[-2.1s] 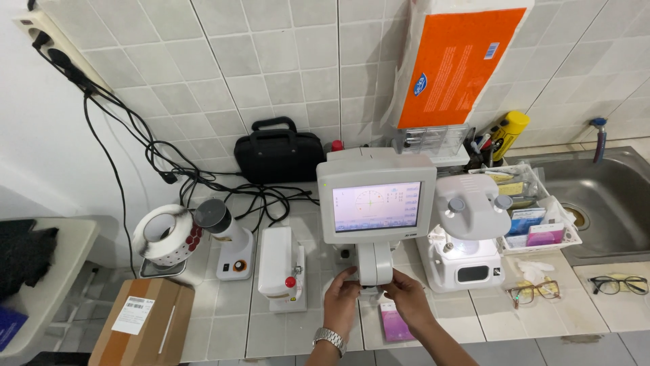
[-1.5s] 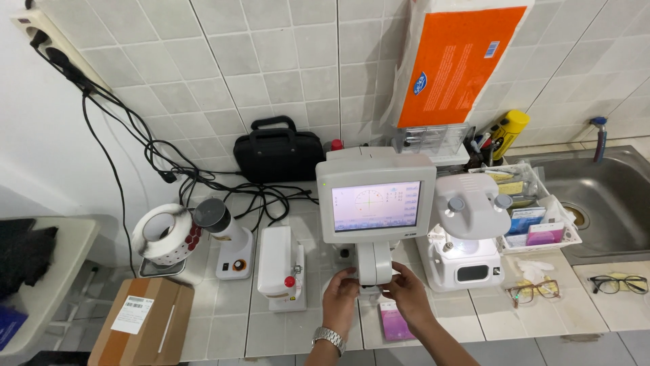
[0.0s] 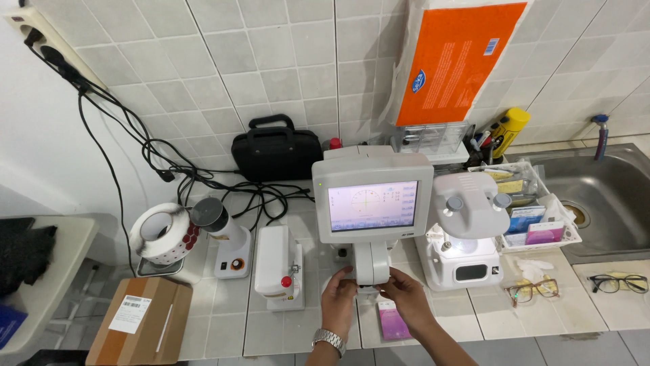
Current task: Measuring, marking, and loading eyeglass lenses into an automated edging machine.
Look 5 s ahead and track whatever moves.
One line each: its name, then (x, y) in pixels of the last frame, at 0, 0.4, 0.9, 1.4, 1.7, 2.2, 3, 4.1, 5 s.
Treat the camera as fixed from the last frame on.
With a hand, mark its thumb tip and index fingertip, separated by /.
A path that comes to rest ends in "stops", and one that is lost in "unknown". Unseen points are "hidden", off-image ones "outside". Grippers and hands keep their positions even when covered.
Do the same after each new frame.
right hand: (380, 284)/(374, 274) (383, 283)/(376, 271) (385, 283)/(381, 270) (382, 285)/(378, 273) (382, 284)/(378, 272) (383, 285)/(380, 273) (390, 253)/(386, 248) (386, 252)/(392, 258) (388, 249)/(389, 248)

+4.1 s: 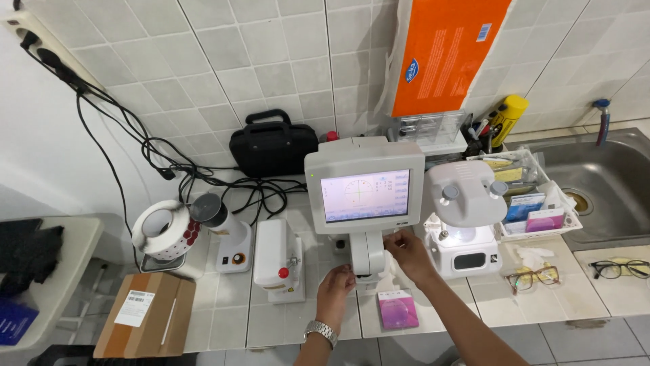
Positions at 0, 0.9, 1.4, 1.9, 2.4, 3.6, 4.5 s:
clear round eyeglass lens: (365, 281) (364, 281) (364, 280) (366, 281) (432, 295) hidden (585, 355)
white permanent marker: hidden hidden hidden hidden hidden (517, 103) (593, 277)
left hand: (345, 274)/(352, 266) (344, 274)/(352, 266) (341, 279)/(350, 276) (354, 283)/(365, 280) (437, 323)/(427, 276) (454, 253)/(440, 244) outside/(577, 351)
right hand: (384, 241)/(390, 247) (386, 238)/(387, 238) (386, 239)/(388, 244) (378, 272)/(381, 282) (443, 301)/(440, 308) (528, 105)/(527, 100) (571, 291)/(560, 303)

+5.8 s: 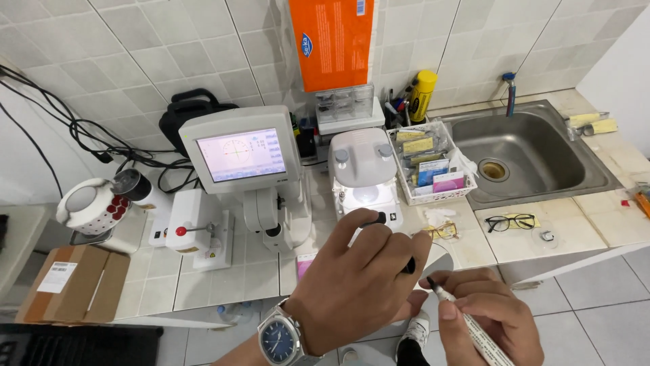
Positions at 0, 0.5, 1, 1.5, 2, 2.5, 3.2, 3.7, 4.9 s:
clear round eyeglass lens: (432, 266) (432, 270) (428, 264) (424, 262) (425, 265) (430, 263) (430, 269) (449, 273) (455, 273)
white permanent marker: (473, 329) (471, 330) (481, 323) (480, 317) (486, 320) (453, 327) (455, 336) (471, 342) (480, 350)
black marker cap: (408, 265) (410, 270) (404, 264) (399, 262) (400, 264) (402, 254) (397, 258) (418, 264) (427, 270)
left hand: (418, 277)/(417, 245) (425, 275)/(418, 251) (421, 284)/(418, 235) (416, 284)/(416, 232) (421, 287)/(414, 235) (424, 269)/(411, 240) (420, 300)/(410, 243) (430, 283)/(433, 242) (454, 284)/(436, 251)
right hand: (443, 302)/(459, 307) (435, 304)/(454, 306) (453, 299)/(464, 302) (451, 285)/(466, 294) (456, 291)/(472, 295) (426, 308)/(439, 307) (431, 320)/(442, 321) (448, 332)/(465, 333) (450, 323)/(464, 324)

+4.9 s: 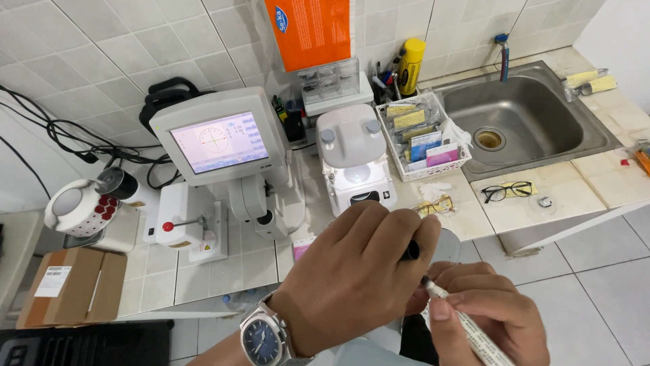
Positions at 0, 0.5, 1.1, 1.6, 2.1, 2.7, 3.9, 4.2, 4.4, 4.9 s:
clear round eyeglass lens: (440, 251) (401, 260) (403, 252) hidden hidden (369, 239) (345, 261) (345, 245) (361, 247) (363, 250)
purple and white lens envelope: (303, 249) (303, 249) (303, 249) (303, 249) (303, 249) (303, 249) (316, 255) (329, 257) (330, 255) (347, 262)
white permanent marker: (469, 327) (512, 252) (454, 205) (439, 60) hidden hidden hidden hidden hidden hidden
black marker cap: (410, 250) (377, 239) (399, 221) hidden hidden hidden hidden hidden hidden hidden
left hand: (439, 262)/(419, 229) (398, 286)/(379, 238) (420, 280)/(412, 238) (388, 242)/(366, 220) (374, 274)/(351, 261) (375, 252)/(359, 223) (329, 262)/(303, 238) (340, 272)/(318, 237) (344, 267)/(324, 236) (359, 282)/(341, 239)
right hand: (438, 302)/(453, 303) (463, 246)/(457, 231) (420, 219)/(412, 211) (421, 65)/(417, 62) (412, 61)/(409, 66) (371, 228)/(368, 232) (352, 254)/(351, 258) (357, 244)/(355, 246) (373, 246)/(371, 249) (378, 245)/(373, 250)

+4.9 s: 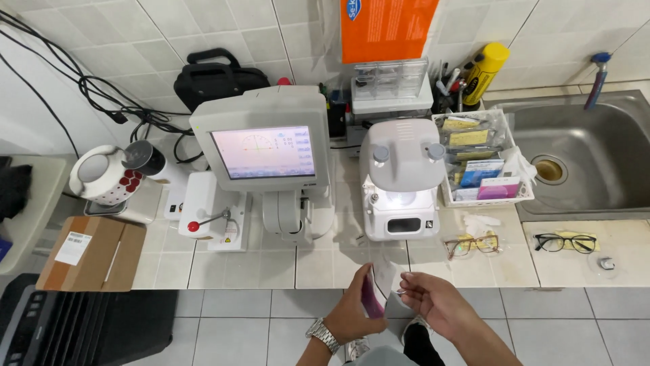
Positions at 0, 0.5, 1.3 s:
purple and white lens envelope: (375, 292) (404, 300) (501, 186)
left hand: (387, 323)/(372, 265) (407, 334)/(393, 265) (510, 234)/(482, 199)
right hand: (409, 276)/(403, 279) (407, 292)/(400, 291) (513, 186)/(502, 178)

